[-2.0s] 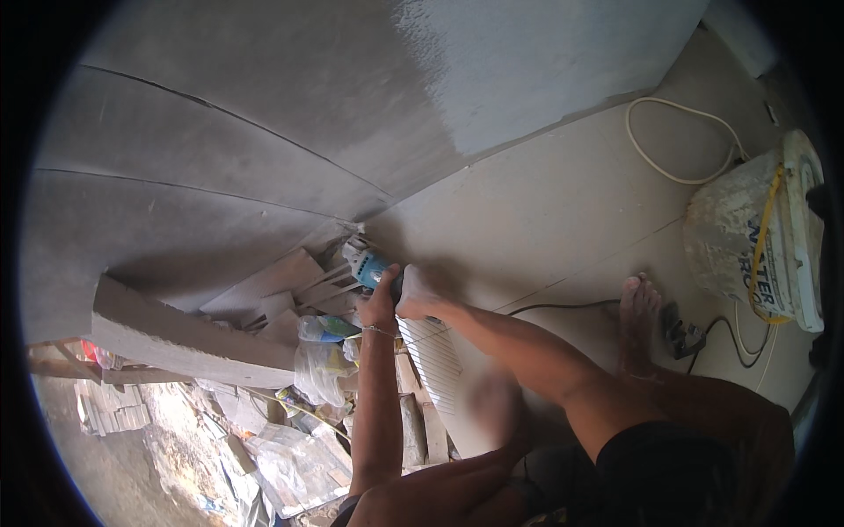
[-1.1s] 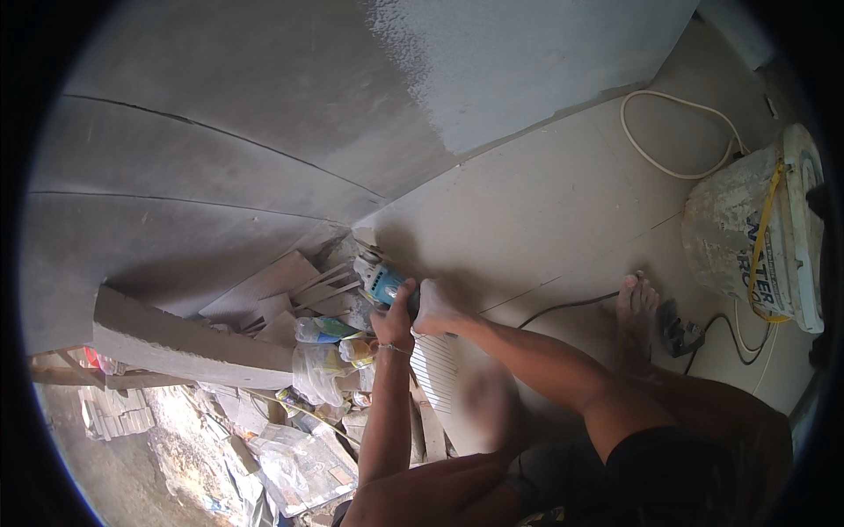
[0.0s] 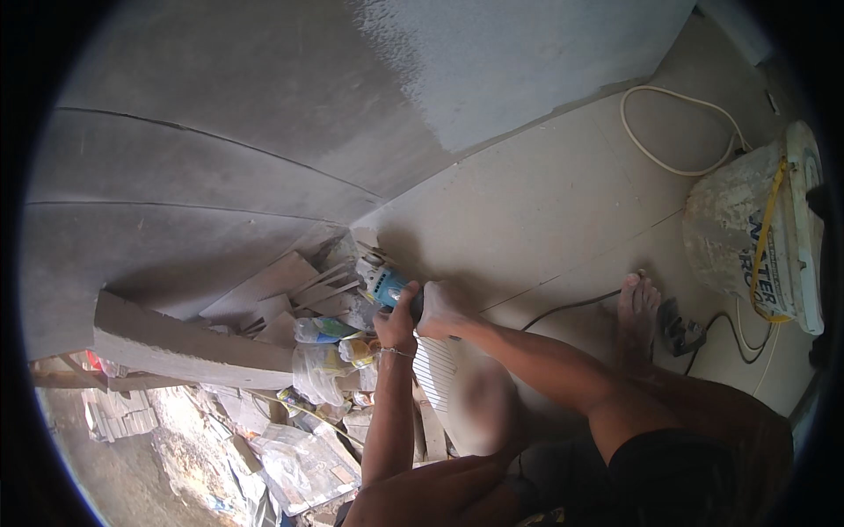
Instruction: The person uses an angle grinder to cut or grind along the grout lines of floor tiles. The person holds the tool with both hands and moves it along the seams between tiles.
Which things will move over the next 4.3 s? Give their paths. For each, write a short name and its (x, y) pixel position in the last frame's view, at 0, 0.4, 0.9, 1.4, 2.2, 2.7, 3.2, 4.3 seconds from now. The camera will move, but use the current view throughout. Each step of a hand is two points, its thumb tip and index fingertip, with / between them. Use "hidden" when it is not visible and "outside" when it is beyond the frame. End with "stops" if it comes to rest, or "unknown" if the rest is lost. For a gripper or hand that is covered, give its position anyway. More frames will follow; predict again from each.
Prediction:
teal angle grinder: (386, 286) (396, 292) (400, 294) (405, 297) (406, 297) (381, 280) (366, 270) (365, 269)
left hand: (412, 285)/(409, 289) (422, 292)/(418, 297) (427, 295)/(423, 297) (432, 298)/(428, 302) (432, 298)/(428, 303) (405, 282)/(402, 285) (389, 270)/(386, 271) (388, 271)/(387, 272)
right hand: (432, 325)/(439, 317) (439, 332)/(446, 321) (444, 334)/(451, 323) (450, 337)/(456, 325) (449, 337)/(456, 328) (424, 321)/(430, 310) (408, 308)/(414, 297) (408, 307)/(413, 297)

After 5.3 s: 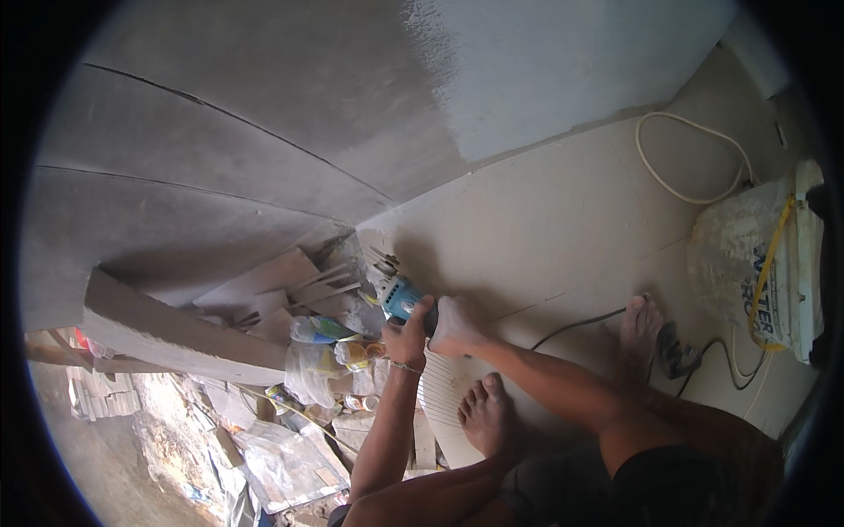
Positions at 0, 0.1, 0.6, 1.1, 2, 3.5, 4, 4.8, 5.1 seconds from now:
teal angle grinder: (398, 296) (396, 290) (403, 286) (445, 253) (397, 257) (397, 243) (401, 242) (397, 244) (408, 241)
left hand: (425, 300)/(419, 306) (421, 296)/(417, 301) (429, 286)/(430, 294) (463, 242)/(471, 252) (413, 237)/(422, 247) (412, 221)/(422, 234) (414, 221)/(425, 236) (412, 223)/(422, 238) (421, 217)/(433, 232)
right hand: (440, 339)/(448, 328) (438, 334)/(446, 323) (447, 325)/(452, 309) (498, 277)/(485, 245) (447, 258)/(432, 240) (445, 242)/(433, 225) (446, 242)/(432, 227) (444, 244)/(435, 229) (455, 241)/(445, 225)

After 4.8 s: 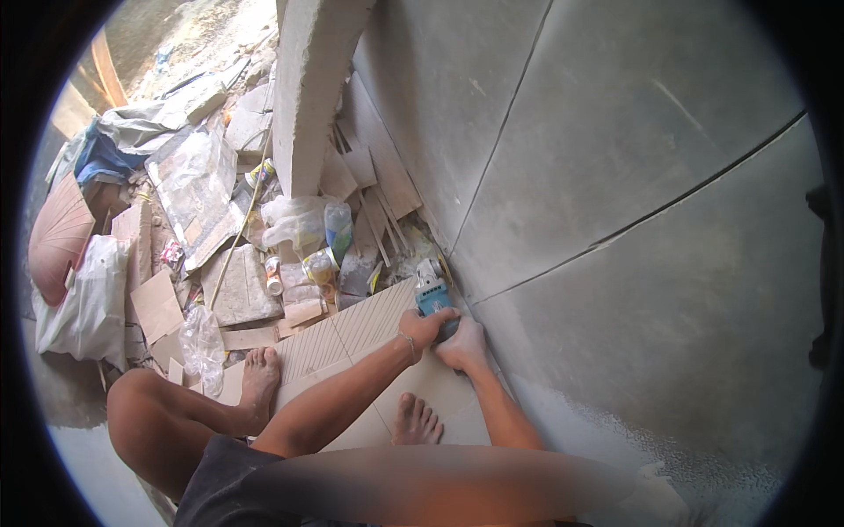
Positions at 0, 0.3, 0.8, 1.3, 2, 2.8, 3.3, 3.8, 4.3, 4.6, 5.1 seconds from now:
teal angle grinder: (434, 296) (437, 308) (438, 314) (433, 302) (438, 314) (445, 325) (426, 308) (415, 315) (433, 323) stops
left hand: (454, 314)/(441, 318) (460, 323)/(447, 329) (462, 329)/(450, 334) (455, 316)/(442, 321) (460, 329)/(448, 333) (463, 340)/(452, 345) (447, 326)/(437, 329) (435, 333)/(426, 334) (453, 340)/(442, 342) stops
right hand: (437, 344)/(450, 329) (441, 354)/(454, 340) (443, 361)/(457, 345) (437, 349)/(452, 334) (443, 361)/(457, 349) (446, 370)/(459, 351) (429, 356)/(444, 338) (418, 362)/(433, 338) (431, 367)/(448, 347) (435, 371)/(451, 352) (438, 369)/(452, 351)

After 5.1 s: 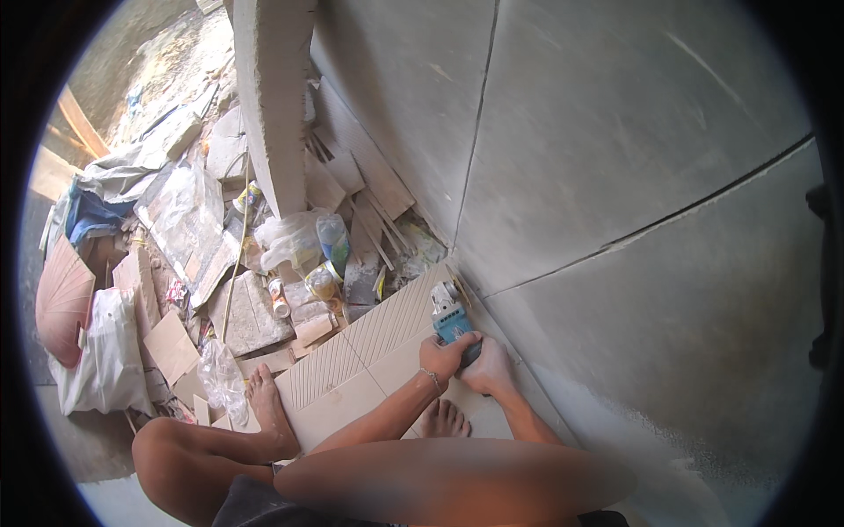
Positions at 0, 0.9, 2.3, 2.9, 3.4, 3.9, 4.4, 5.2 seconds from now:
teal angle grinder: (451, 321) (438, 297) (446, 313) (435, 292) (434, 291) (448, 313) (447, 320) (443, 321)
left hand: (474, 337)/(462, 339) (462, 312)/(449, 317) (470, 330)/(458, 333) (458, 307)/(446, 311) (456, 307)/(444, 310) (470, 328)/(458, 332) (472, 338)/(461, 341) (468, 339)/(457, 340)
right hand: (458, 367)/(471, 346) (447, 349)/(463, 333) (457, 364)/(467, 348) (445, 345)/(457, 331) (443, 344)/(456, 329) (454, 364)/(467, 348) (452, 372)/(466, 352) (448, 369)/(462, 347)

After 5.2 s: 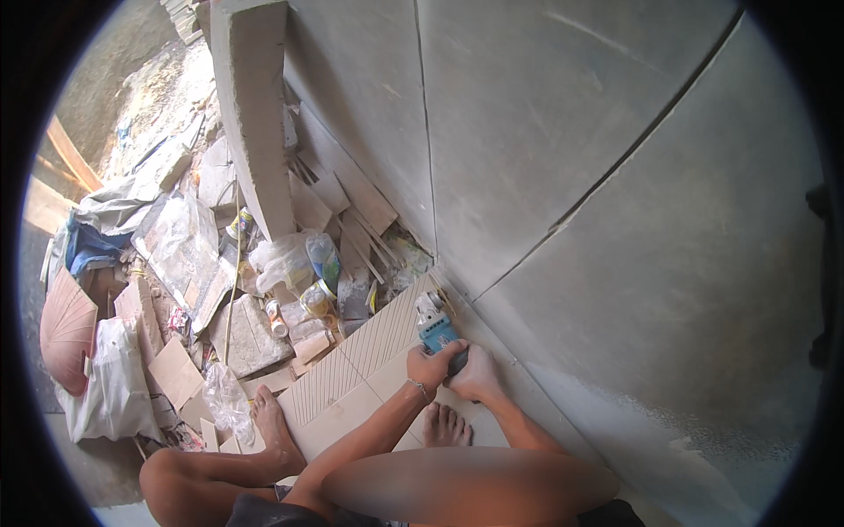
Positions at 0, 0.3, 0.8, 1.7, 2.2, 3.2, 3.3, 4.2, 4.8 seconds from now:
left hand: (462, 344)/(452, 347) (462, 345)/(453, 348) (462, 343)/(452, 347) (454, 331)/(445, 335) (465, 345)/(455, 351) (456, 333)/(446, 338) (453, 329)/(442, 333) (460, 339)/(450, 342) (466, 350)/(457, 353)

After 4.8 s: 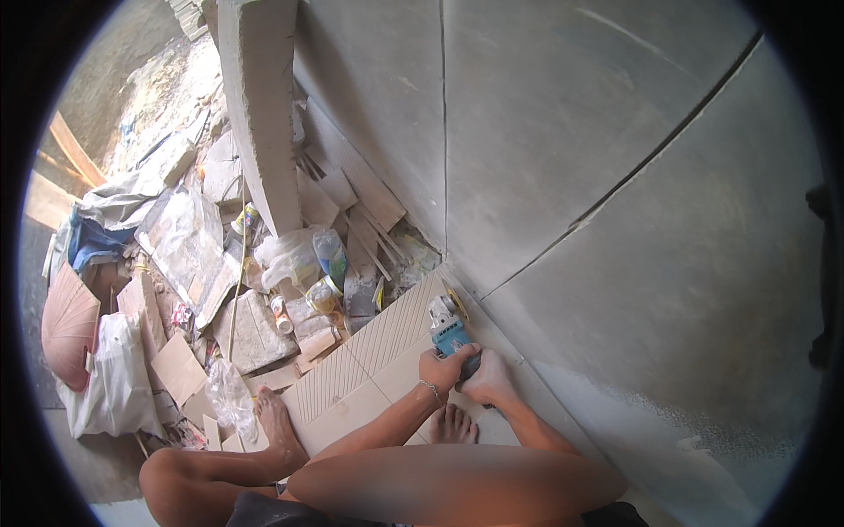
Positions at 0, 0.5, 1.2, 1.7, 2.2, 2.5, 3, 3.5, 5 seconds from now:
teal angle grinder: (450, 335) (437, 337) (439, 337) (442, 338) (435, 326) (429, 317) (438, 331) (442, 338) (443, 338)
left hand: (473, 348)/(464, 352) (463, 352)/(454, 355) (464, 352)/(456, 354) (466, 352)/(457, 355) (459, 341)/(449, 342) (453, 333)/(444, 334) (463, 346)/(454, 348) (466, 353)/(457, 356) (468, 351)/(459, 355)
right hand: (459, 384)/(469, 363) (444, 384)/(457, 360) (449, 385)/(461, 362) (450, 384)/(462, 366) (444, 376)/(457, 357) (439, 369)/(454, 351) (446, 382)/(459, 364) (449, 387)/(461, 369) (455, 387)/(463, 368)

